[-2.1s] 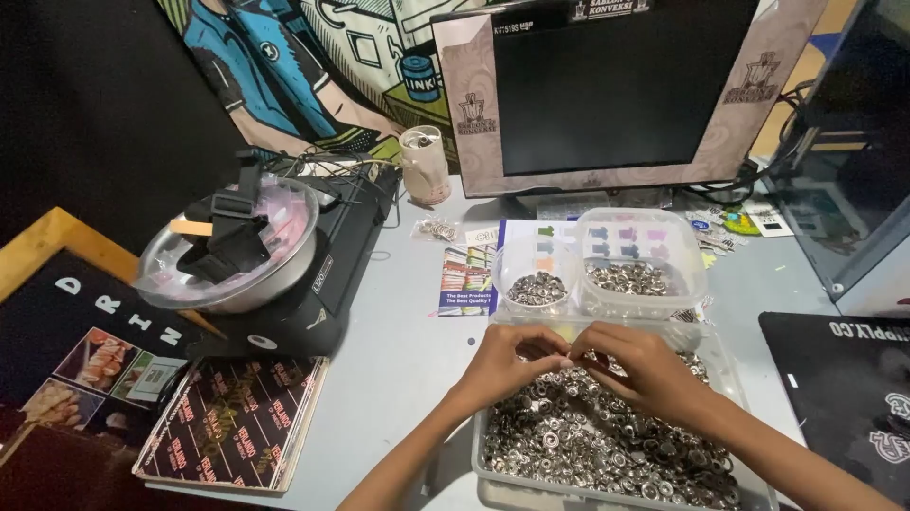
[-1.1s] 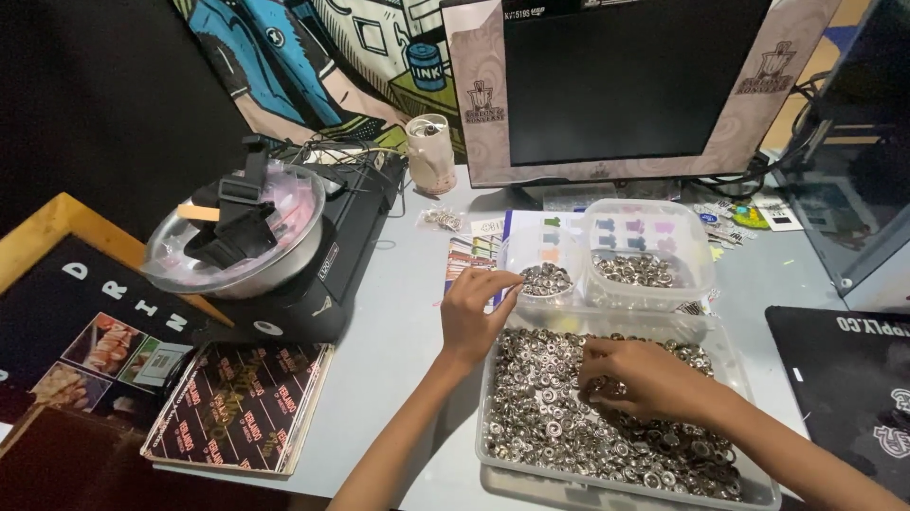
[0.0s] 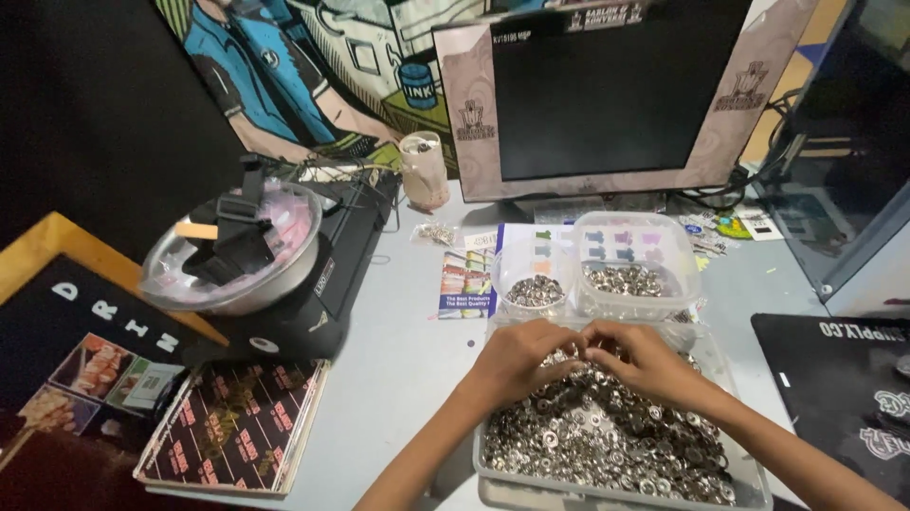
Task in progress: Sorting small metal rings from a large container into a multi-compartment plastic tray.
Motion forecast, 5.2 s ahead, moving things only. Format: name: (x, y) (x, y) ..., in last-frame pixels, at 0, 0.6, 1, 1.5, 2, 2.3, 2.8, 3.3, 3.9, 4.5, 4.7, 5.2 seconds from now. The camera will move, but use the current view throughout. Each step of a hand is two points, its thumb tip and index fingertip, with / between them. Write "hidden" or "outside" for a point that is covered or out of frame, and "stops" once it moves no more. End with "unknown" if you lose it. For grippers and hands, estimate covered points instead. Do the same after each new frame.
small silver metal ring: (583, 353) (578, 349) (536, 306) hidden hidden hidden hidden hidden hidden hidden hidden hidden
small silver metal ring: hidden hidden hidden hidden hidden hidden hidden hidden hidden (574, 345) (543, 306) (562, 323)
left hand: (577, 365)/(580, 348) (568, 355)/(567, 349) (532, 307)/(530, 306) (540, 303)/(538, 289) (573, 355)/(572, 351) (567, 363)/(567, 359) (566, 365)/(568, 359) (560, 367)/(567, 356) (562, 365)/(567, 355) (567, 347)/(567, 340) (541, 310)/(536, 307) (556, 324)/(560, 320)
right hand: (587, 355)/(580, 357) (585, 354)/(581, 347) (599, 358)/(586, 349) (596, 378)/(584, 357) (599, 438)/(587, 437) (683, 402)/(640, 411) (664, 481)/(609, 424) (616, 368)/(593, 356) (592, 425)/(580, 417) (587, 351)/(577, 343) (602, 355)/(587, 347) (590, 342)/(581, 323)

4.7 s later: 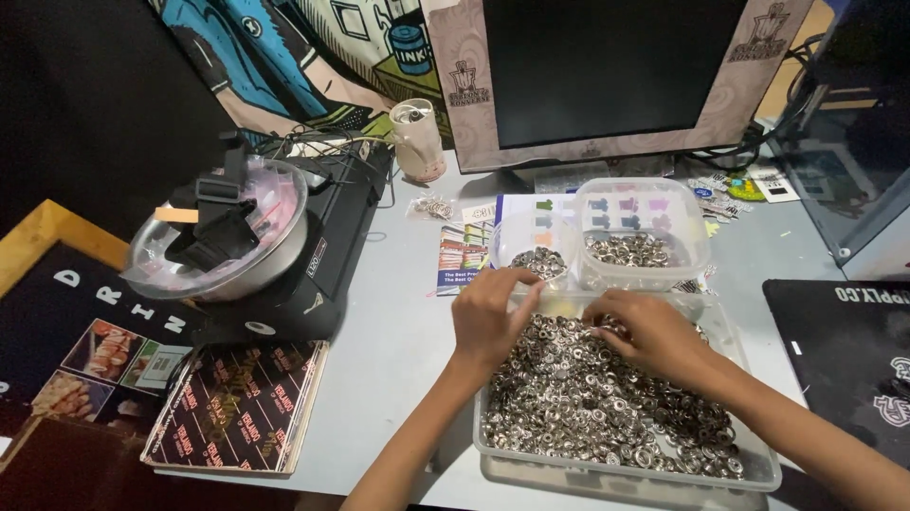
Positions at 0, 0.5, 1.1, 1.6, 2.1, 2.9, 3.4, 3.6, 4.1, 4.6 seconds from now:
small silver metal ring: (542, 282) (562, 300) hidden hidden hidden hidden hidden hidden hidden hidden
small silver metal ring: hidden hidden (587, 300) (637, 250) hidden hidden hidden hidden hidden hidden
small silver metal ring: hidden hidden hidden hidden hidden (577, 328) (579, 331) (577, 332) (594, 320) (653, 246)
left hand: (539, 287)/(535, 284) (555, 301)/(560, 297) (577, 327)/(580, 313) (565, 364)/(558, 350) (556, 356)/(559, 341) (573, 337)/(573, 328) (575, 336)/(573, 327) (575, 336)/(573, 327) (571, 343)/(573, 325) (568, 354)/(567, 348)
right hand: (604, 331)/(588, 324) (591, 319)/(581, 299) (599, 309)/(588, 296) (634, 264)/(640, 247) (605, 357)/(593, 352) (589, 325)/(580, 324) (588, 334)/(583, 331) (587, 336)/(582, 332) (599, 321)/(591, 319) (659, 256)/(653, 245)

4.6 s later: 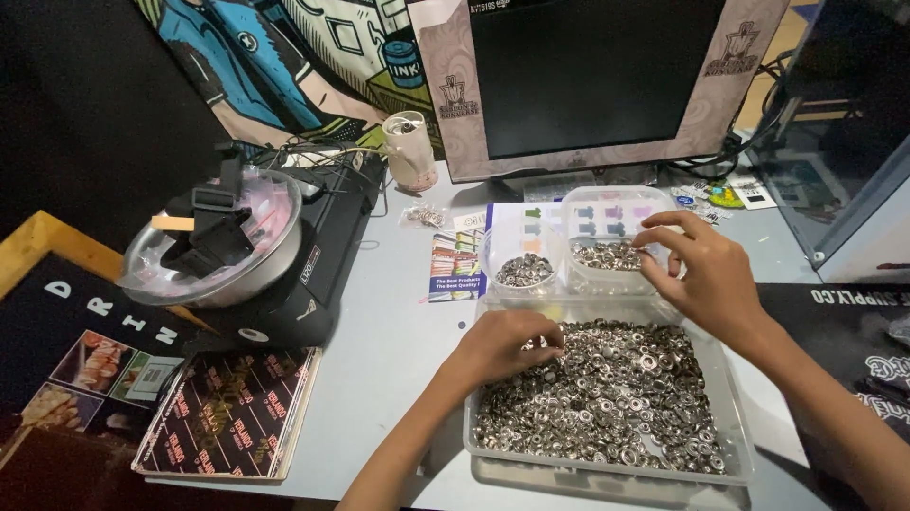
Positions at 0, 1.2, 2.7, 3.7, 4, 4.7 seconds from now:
small silver metal ring: hidden hidden (567, 329) (550, 307) (539, 295) hidden
left hand: (556, 354)/(556, 349) (549, 354)/(558, 344) (557, 331)/(559, 325) (545, 311)/(540, 307) (535, 301)/(534, 293) (519, 285)/(528, 267)
right hand: (641, 258)/(636, 248) (605, 354)/(585, 351) (576, 336)/(573, 320) (589, 366)/(585, 357) (591, 365)/(578, 353) (590, 339)/(571, 330)

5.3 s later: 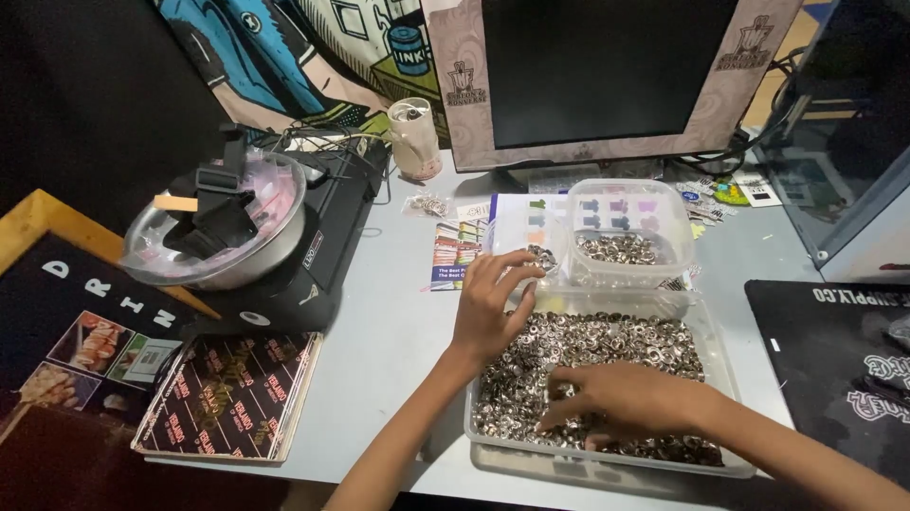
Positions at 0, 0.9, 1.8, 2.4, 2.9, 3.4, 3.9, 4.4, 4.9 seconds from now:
small silver metal ring: hidden hidden (569, 325) (599, 275) hidden hidden hidden hidden hidden
left hand: (535, 288)/(542, 275) (540, 296)/(549, 292) (553, 331)/(562, 321) (554, 334)/(558, 328) (553, 340)/(552, 334) (555, 351)/(555, 335) (555, 348)/(555, 335) (554, 344)/(556, 333) (563, 344)/(563, 331)
right hand: (590, 445)/(540, 429) (613, 323)/(590, 305) (590, 342)/(566, 332) (607, 282)/(599, 269) (643, 305)/(637, 307) (597, 383)/(587, 368) (581, 350)/(565, 324) (585, 346)/(565, 315) (579, 340)/(564, 314)

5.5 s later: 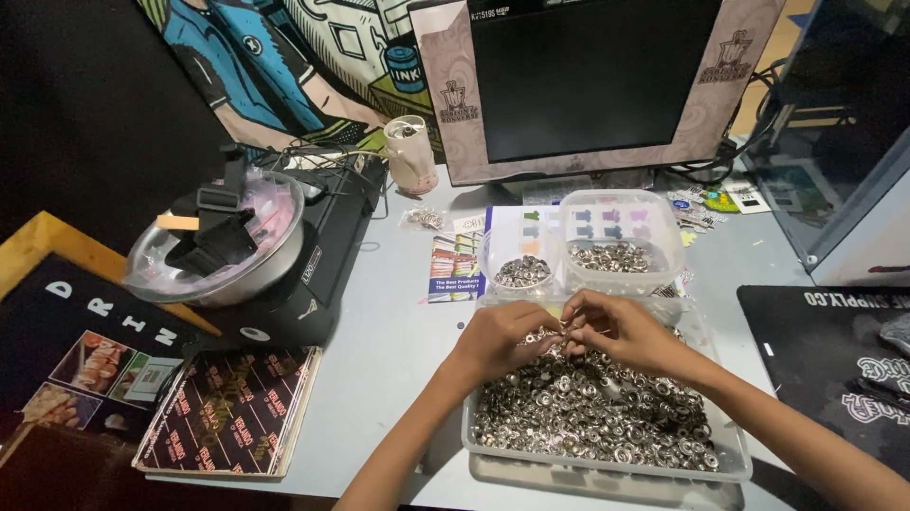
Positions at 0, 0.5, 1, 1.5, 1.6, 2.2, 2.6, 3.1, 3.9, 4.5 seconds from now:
small silver metal ring: (564, 334) (563, 333) (561, 337) (539, 306) (526, 291) hidden hidden hidden hidden hidden
left hand: (555, 338)/(553, 331) (548, 342)/(548, 335) (547, 344)/(552, 335) (535, 309)/(540, 304) (522, 295)/(529, 292) (511, 289)/(519, 270) (531, 301)/(535, 289) (547, 334)/(555, 331) (547, 358)/(548, 344) (546, 357)/(543, 346)
right hand: (577, 337)/(565, 323) (585, 338)/(575, 341) (569, 344)/(560, 331) (570, 345)/(562, 337) (570, 349)/(561, 340) (563, 375)/(549, 362) (579, 431)/(560, 414) (631, 349)/(606, 343) (592, 402)/(586, 400) (586, 394)/(569, 375)

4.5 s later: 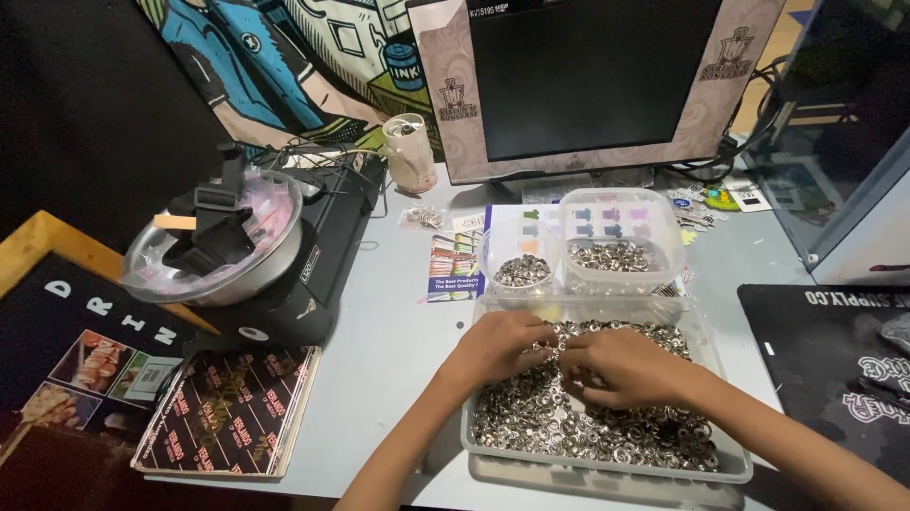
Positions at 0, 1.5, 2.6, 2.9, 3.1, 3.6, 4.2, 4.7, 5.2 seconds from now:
small silver metal ring: hidden hidden (578, 396) (573, 390) (561, 340) (563, 340) (561, 338) (563, 337) (554, 321)
left hand: (545, 356)/(542, 344) (538, 352)/(543, 340) (526, 302)/(555, 289) (533, 307)/(558, 290) (550, 337)/(562, 326) (555, 347)/(559, 331) (555, 344)/(558, 334) (557, 343)/(561, 326) (553, 325)/(549, 316)
right hand: (585, 393)/(568, 374) (571, 360)/(563, 329) (585, 396)/(581, 391) (584, 393)/(580, 391) (580, 374)/(569, 364) (578, 351)/(564, 340) (577, 346)/(564, 338) (578, 341)/(566, 333) (577, 338)/(565, 331)

